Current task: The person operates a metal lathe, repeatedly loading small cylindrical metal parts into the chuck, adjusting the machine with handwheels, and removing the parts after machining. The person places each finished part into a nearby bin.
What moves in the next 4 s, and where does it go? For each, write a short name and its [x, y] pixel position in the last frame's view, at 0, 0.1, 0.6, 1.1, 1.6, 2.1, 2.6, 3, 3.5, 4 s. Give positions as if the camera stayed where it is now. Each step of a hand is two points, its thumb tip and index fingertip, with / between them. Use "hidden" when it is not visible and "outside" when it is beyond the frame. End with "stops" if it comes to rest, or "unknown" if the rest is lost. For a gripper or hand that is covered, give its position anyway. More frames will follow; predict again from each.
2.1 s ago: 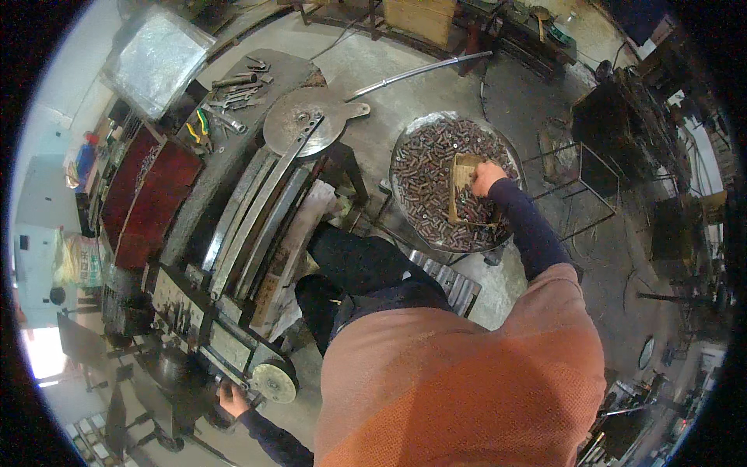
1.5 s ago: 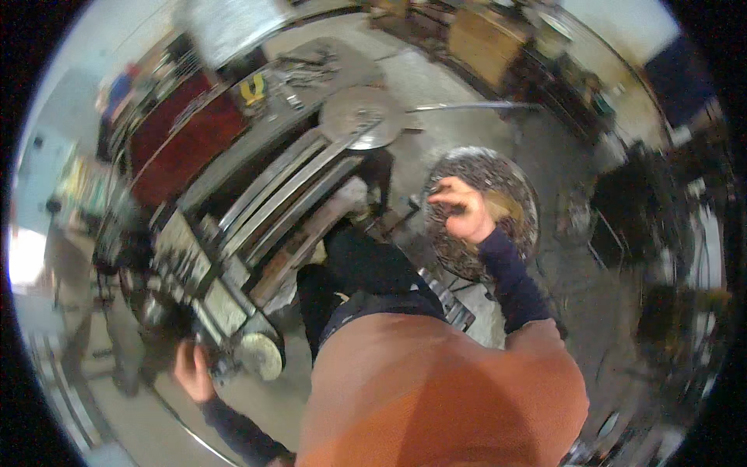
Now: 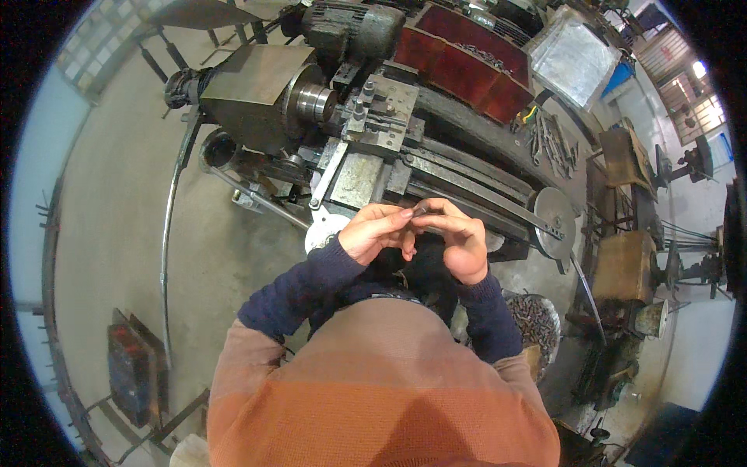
small cylindrical metal part: [420, 212] [417, 216] [409, 210] [409, 211] [405, 209] [392, 208] [337, 110] [341, 111] [343, 114] hidden
long curved steel collet lever: [168, 222] [168, 222] [168, 222] [168, 222] [168, 222] [168, 222] [168, 222] [168, 224] [148, 219] [137, 206]
small dark metal pin: hidden hidden hidden hidden hidden hidden hidden [157, 244] [162, 213] [168, 186]
left hand: [405, 210]/[416, 229] [404, 213]/[412, 227] [399, 203]/[412, 218] [391, 206]/[412, 226] [392, 207]/[411, 220] [385, 200]/[382, 218] [218, 180]/[217, 163] [163, 252]/[159, 240] [142, 252]/[141, 248] [169, 191]/[166, 183]
right hand: [436, 249]/[419, 220] [434, 244]/[421, 214] [433, 252]/[417, 219] [425, 246]/[413, 218] [417, 237]/[409, 215] [411, 241]/[397, 214] [358, 131]/[348, 116] [354, 122]/[351, 115] [351, 124]/[344, 114] [360, 128]/[349, 107]

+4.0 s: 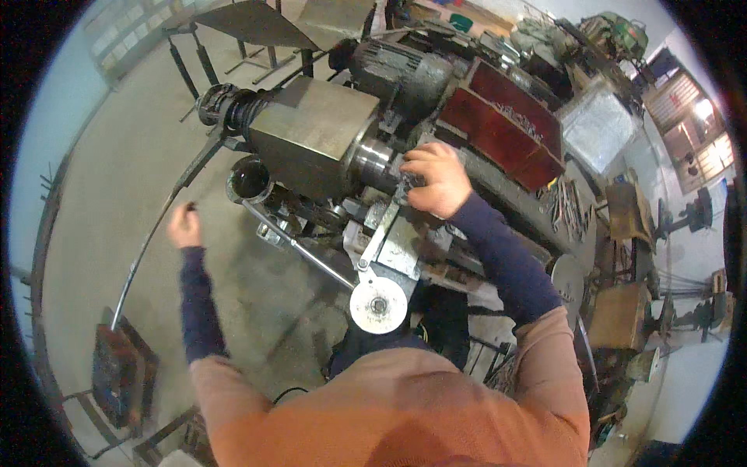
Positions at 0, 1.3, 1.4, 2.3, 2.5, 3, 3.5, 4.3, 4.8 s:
long curved steel collet lever: [160, 219] [160, 219] [160, 219] [160, 219] [160, 219] [160, 219] [160, 219] [157, 227] [200, 245]
steel feed lever with pale disc: [299, 246] [318, 260] [319, 260] [315, 258] [312, 256] [296, 246] stops
steel feed lever with gray disc: hidden [564, 343] [565, 343] [588, 329] [588, 332] [593, 347] stops
small dark metal pin: [190, 207] hidden hidden hidden hidden hidden hidden [132, 222] hidden
left hand: [190, 213]/[188, 203] [262, 205]/[253, 202] [263, 204]/[255, 202] [259, 205]/[251, 201] [260, 203]/[253, 203] [264, 223]/[255, 219] [275, 217]/[266, 223] [141, 221]/[135, 214] [202, 268]/[187, 275]
right hand: [417, 194]/[407, 171] [554, 368]/[561, 372] [553, 369]/[559, 373] [585, 333]/[590, 334] [583, 335]/[589, 337] [544, 350]/[553, 342] [557, 303]/[560, 289] [393, 176]/[388, 169] [398, 176]/[396, 168]

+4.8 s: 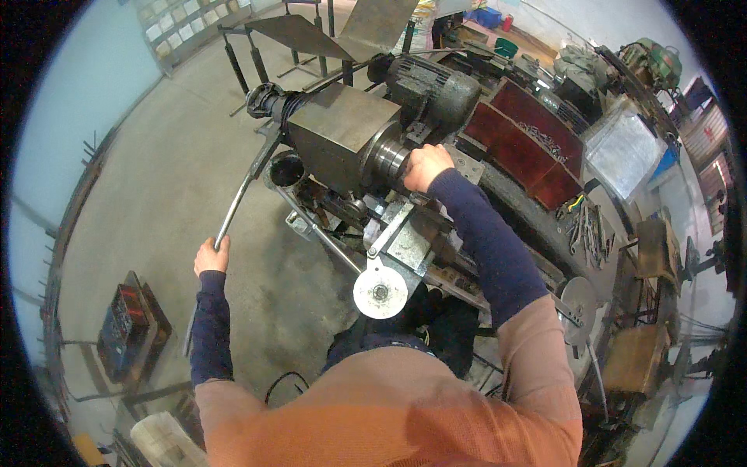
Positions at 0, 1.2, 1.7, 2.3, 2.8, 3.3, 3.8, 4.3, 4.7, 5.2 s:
small cylindrical metal part: hidden [426, 242] [414, 236] [397, 219] [410, 170] [412, 172] hidden hidden hidden hidden
long curved steel collet lever: [231, 212] [222, 223] [222, 223] [222, 223] [226, 215] [202, 192] stops
steel feed lever with pale disc: [319, 231] [319, 231] [319, 231] [319, 231] [319, 231] [319, 231] [319, 231] [319, 231] [320, 234] [288, 278]
steel feed lever with gray disc: [599, 379] [599, 379] [599, 379] [599, 379] [599, 379] [599, 379] [599, 379] [599, 379] [595, 369] [576, 379]
lathe carriage with tool post: [448, 182] [448, 182] [448, 182] [448, 182] [448, 182] [448, 182] [448, 182] [448, 182] [443, 188] [430, 202]
small dark metal pin: hidden hidden hidden hidden hidden hidden [251, 197] [240, 219] [232, 237] [223, 260]
left hand: [229, 237]/[215, 243] [414, 238]/[424, 256] [417, 241]/[410, 242] [390, 218]/[391, 230] [215, 237]/[206, 227] [186, 213]/[185, 206] [260, 200]/[252, 194] [281, 216]/[276, 211] [287, 186]/[282, 188] [231, 259]/[229, 256]
right hand: [415, 178]/[415, 171] [429, 274]/[426, 252] [427, 271]/[415, 248] [418, 242]/[402, 226] [416, 186]/[419, 179] [418, 182]/[415, 176] [449, 198]/[443, 175] [581, 323]/[587, 312] [584, 371]/[593, 368] [568, 397]/[572, 398]

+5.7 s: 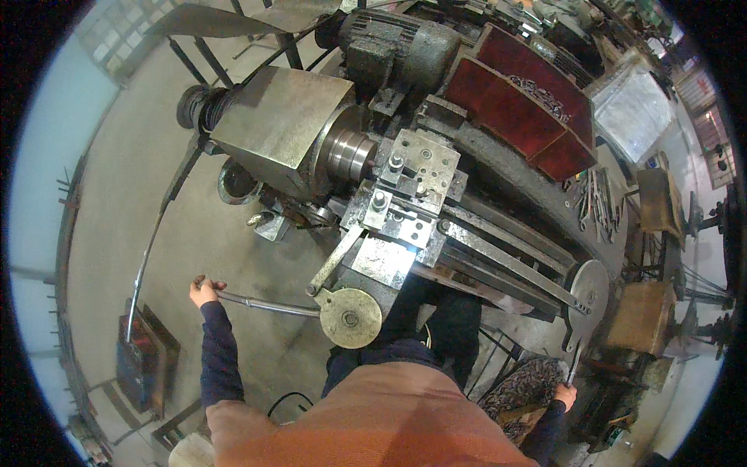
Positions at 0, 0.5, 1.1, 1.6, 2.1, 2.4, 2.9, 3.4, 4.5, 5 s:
long curved steel collet lever: [154, 235] [154, 235] [154, 235] [154, 235] [154, 235] [152, 225] [168, 281] [190, 266] stops
steel feed lever with pale disc: [259, 305] [259, 301] [266, 299] [266, 299] [266, 299] [266, 299] [266, 299] [266, 299] [275, 205] [287, 203]
steel feed lever with gray disc: [573, 369] [575, 362] [611, 343] [612, 355] stops
small dark metal pin: [200, 280] [200, 275] [232, 222] [200, 214] [166, 206] [146, 201] [179, 217] [228, 238] hidden hidden
left hand: [207, 281]/[203, 274] [207, 276]/[204, 270] [236, 230]/[233, 223] [280, 217]/[274, 217] [267, 217]/[260, 209] [150, 209]/[146, 202] [184, 280]/[190, 291] [237, 249]/[225, 235] [264, 237]/[263, 223] [273, 238]/[277, 230]
right hand: [561, 386]/[566, 386] [566, 369]/[578, 364] [604, 336]/[614, 332] [570, 363]/[576, 358] [571, 242]/[573, 216] [384, 162]/[378, 147] [376, 150]/[388, 140] [541, 185]/[547, 154] [504, 422]/[507, 421] [504, 420]/[509, 419]

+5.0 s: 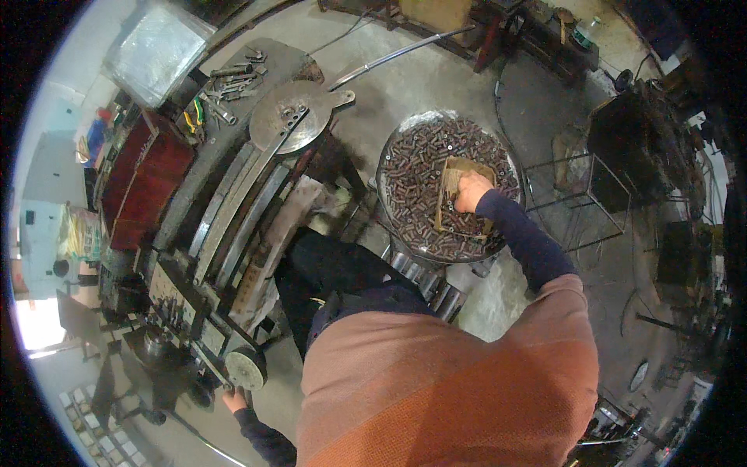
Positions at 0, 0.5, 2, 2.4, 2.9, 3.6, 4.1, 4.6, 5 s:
small cylindrical metal part: hidden [359, 222] [228, 325] [224, 321] [229, 324] [231, 327] [231, 336] [227, 339] [228, 342]
steel feed lever with pale disc: [214, 370] hidden [257, 415] stops
left hand: [237, 387]/[233, 383] [208, 387]/[199, 375] [233, 331]/[250, 325] [228, 333]/[245, 327] [226, 331]/[243, 327] [228, 334]/[241, 325] [235, 342]/[233, 338] [233, 347]/[227, 336] [232, 350]/[230, 338]
right hand: [462, 201]/[466, 193] [404, 245]/[370, 234] [250, 354]/[234, 328] [247, 341]/[231, 324] [259, 330]/[228, 331] [258, 332]/[231, 333] [257, 334]/[236, 336] [245, 353]/[238, 339] [248, 348]/[238, 342]

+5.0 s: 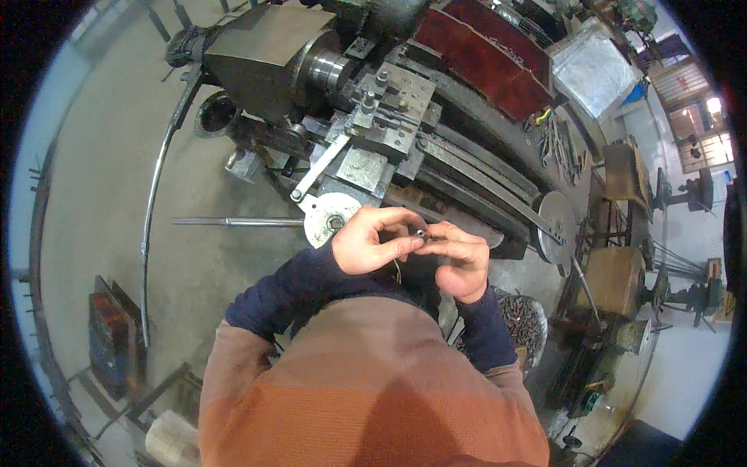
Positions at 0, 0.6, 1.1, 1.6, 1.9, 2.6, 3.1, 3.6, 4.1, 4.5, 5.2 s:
small cylindrical metal part: [421, 233] [355, 77] [349, 83] hidden hidden hidden hidden hidden hidden hidden hidden
long curved steel collet lever: [152, 198] [147, 167] [151, 189] [120, 149] [113, 147] [123, 151] stops
steel feed lever with pale disc: [237, 222] [237, 222] [237, 222] [237, 222] [237, 222] [237, 222] [236, 224] [236, 226] [235, 224] [252, 203] [265, 180]
steel feed lever with gray disc: [588, 294] [588, 294] [588, 294] [588, 294] [588, 294] [579, 287] [576, 284] [552, 300] [549, 299] [568, 293] [550, 297]
lathe carriage with tool post: [392, 111] [392, 111] [392, 111] [392, 111] [392, 111] [392, 111] [391, 111] [391, 106] [390, 106] [393, 102] [397, 94]
left hand: [416, 243]/[422, 233] [165, 175]/[157, 154] [161, 221]/[151, 220] [111, 186]/[109, 186] [143, 144]/[140, 133] [215, 166]/[215, 157] [180, 215]/[183, 215] [178, 220]/[175, 217] [175, 216]/[175, 211] [197, 179]/[197, 182] [225, 135]/[220, 138]
right hand: [433, 270]/[422, 246] [371, 90]/[358, 80] [359, 89]/[355, 83] [357, 85]/[359, 81] [354, 85]/[353, 81] [574, 245]/[575, 238] [570, 294]/[577, 294] [542, 318]/[546, 321] [541, 317]/[548, 317] [565, 299]/[570, 302] [544, 313]/[549, 318]

